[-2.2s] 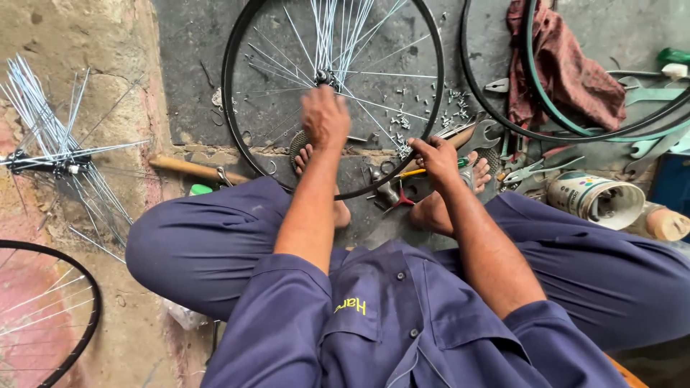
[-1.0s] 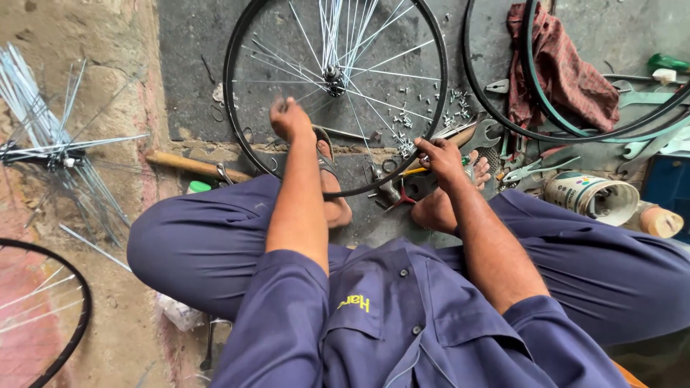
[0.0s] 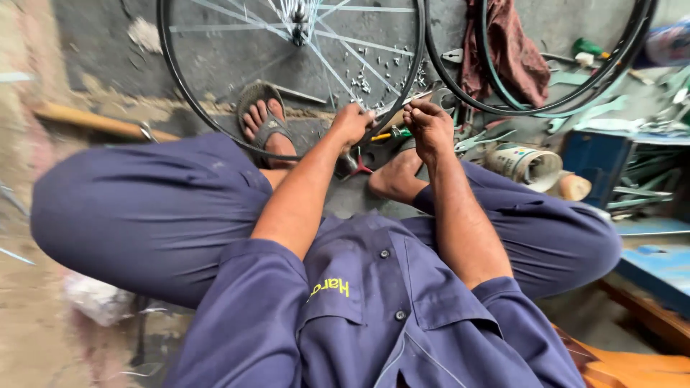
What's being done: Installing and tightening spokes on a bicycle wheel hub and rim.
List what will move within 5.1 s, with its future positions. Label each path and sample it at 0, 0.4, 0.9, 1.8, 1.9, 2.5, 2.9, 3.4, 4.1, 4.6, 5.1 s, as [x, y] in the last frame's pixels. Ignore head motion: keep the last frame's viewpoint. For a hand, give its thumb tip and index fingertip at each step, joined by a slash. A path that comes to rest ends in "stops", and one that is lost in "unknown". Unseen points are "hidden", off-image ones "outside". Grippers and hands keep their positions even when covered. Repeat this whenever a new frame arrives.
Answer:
black bicycle wheel with hub and spokes: [298, 29] [307, 31] [312, 34] [303, 36] [301, 36] [297, 33] [298, 34] [291, 6] outside [285, 26] [281, 5]
left hand: [374, 113]/[369, 119] [391, 101]/[384, 106] [397, 100]/[390, 104] [391, 96]/[383, 101] [390, 95]/[382, 100] [385, 94]/[379, 100] [385, 96]/[376, 100] [376, 102]/[369, 85] [372, 92]/[358, 78] [371, 94]/[355, 78] [366, 91]/[354, 73]
right hand: [414, 109]/[412, 102] [411, 109]/[413, 106] [401, 120]/[404, 115] [389, 113]/[393, 107] [389, 113]/[392, 107] [384, 115]/[387, 108] [382, 117]/[384, 112] [385, 109]/[386, 103] [375, 109]/[380, 97] [374, 111]/[379, 97] [375, 101]/[370, 102]

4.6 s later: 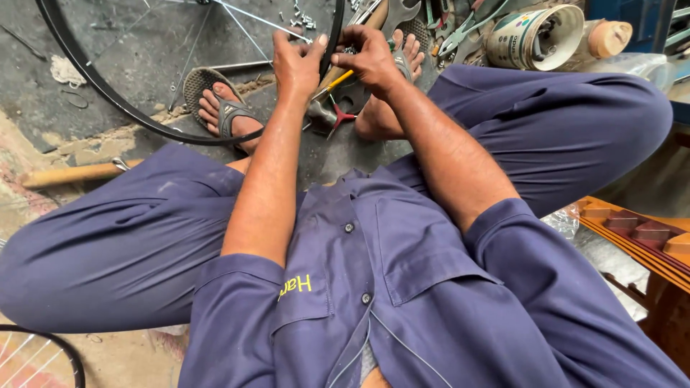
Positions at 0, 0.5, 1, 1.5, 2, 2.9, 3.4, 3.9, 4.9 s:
black bicycle wheel with hub and spokes: [194, 9] outside outside outside outside outside outside outside outside
left hand: [322, 42]/[298, 31] [313, 42]/[292, 27] [337, 43]/[331, 39] [341, 33]/[332, 34] [342, 39]/[336, 36] [290, 34]/[292, 44] [316, 41]/[320, 47] [339, 20]/[339, 25] [345, 17]/[342, 17]
right hand: [333, 61]/[333, 42] [335, 45]/[331, 47] [340, 31]/[342, 41] [346, 25]/[347, 36] [347, 29]/[349, 40] [331, 13]/[333, 23] [356, 25]/[355, 14] [361, 29]/[362, 18] [349, 42]/[350, 35]

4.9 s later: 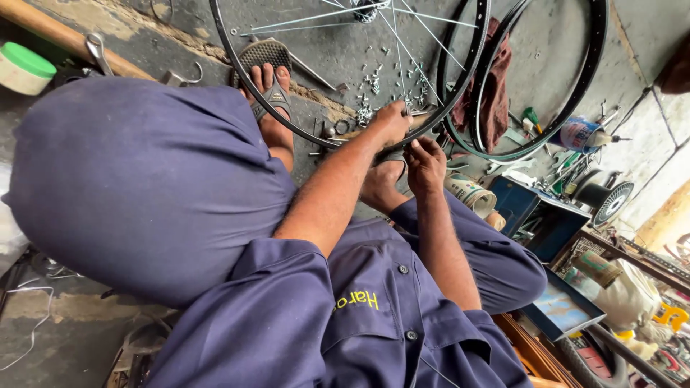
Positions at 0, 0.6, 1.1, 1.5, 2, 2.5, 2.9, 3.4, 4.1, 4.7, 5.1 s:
black bicycle wheel with hub and spokes: [360, 13] [351, 18] [351, 18] outside outside outside outside outside stops
left hand: [412, 118]/[406, 114] [409, 116]/[404, 116] [412, 117]/[405, 115] [416, 103]/[407, 96] [400, 104]/[397, 99] [408, 90]/[397, 85] outside outside outside outside outside
right hand: [415, 141]/[417, 136] [410, 135]/[413, 129] [412, 134]/[415, 128] [408, 128]/[413, 118] [410, 131]/[410, 115] [405, 114]/[404, 98] [403, 121]/[402, 107] [405, 124]/[404, 111] [404, 122]/[403, 113] stops

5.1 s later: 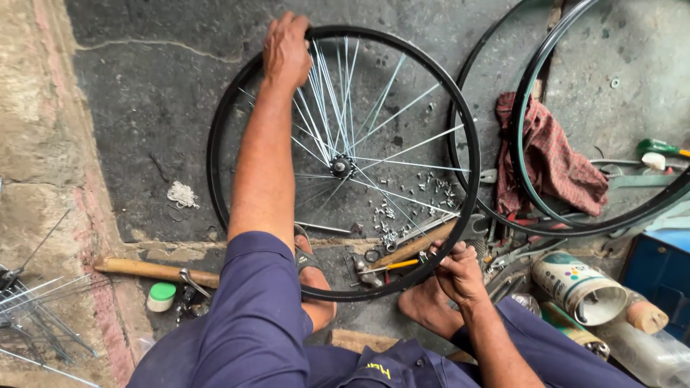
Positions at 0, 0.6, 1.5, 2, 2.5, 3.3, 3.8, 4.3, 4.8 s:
left hand: [305, 39]/[306, 26] [348, 36]/[358, 23] [351, 34]/[363, 26] [404, 43]/[418, 40] [399, 41]/[414, 42] [440, 68]/[460, 78] [447, 83]/[471, 83] [479, 115]/[479, 122] [475, 115]/[478, 120]

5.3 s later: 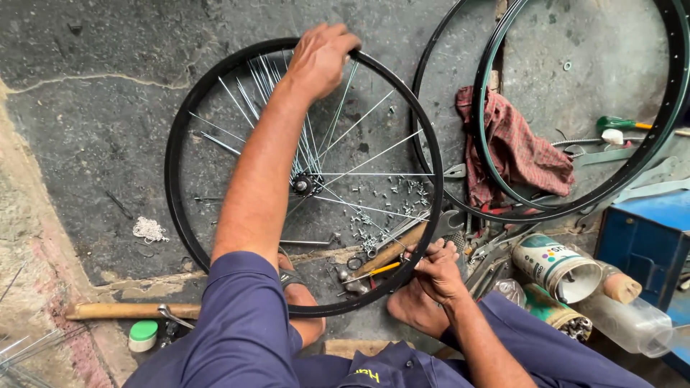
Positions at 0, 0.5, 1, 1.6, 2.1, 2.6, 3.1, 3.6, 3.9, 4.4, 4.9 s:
left hand: [343, 56]/[356, 46] [344, 57]/[358, 52] [383, 77]/[398, 80] [289, 43]/[297, 39] [312, 53]/[327, 40] [342, 52]/[347, 51] [306, 40]/[319, 23] [240, 56]/[244, 44] [248, 57]/[248, 46] unknown
right hand: [414, 263]/[412, 248] [412, 263]/[410, 248] [412, 263]/[410, 248] [411, 263]/[410, 247] [412, 263]/[410, 248] [409, 262]/[407, 247] [413, 253]/[411, 240] [411, 257]/[410, 243] [410, 257]/[409, 243] [413, 256]/[408, 241] [398, 249]/[397, 234]

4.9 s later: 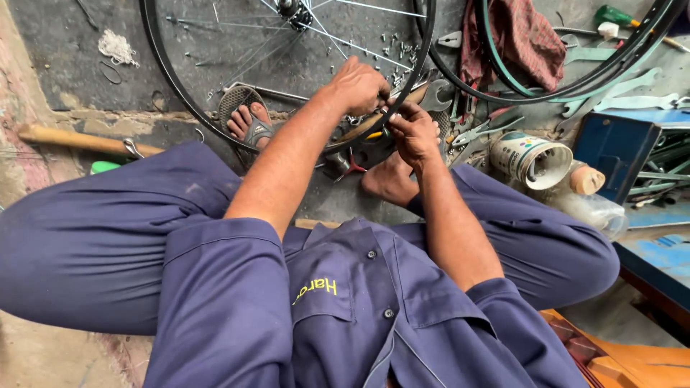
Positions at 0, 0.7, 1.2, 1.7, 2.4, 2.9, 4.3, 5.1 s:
left hand: [380, 106]/[383, 100] [369, 101]/[384, 108] [371, 101]/[386, 108] [393, 116]/[390, 104] [391, 117]/[387, 106] [388, 111]/[387, 103] [391, 98]/[390, 95] [385, 101]/[388, 97]

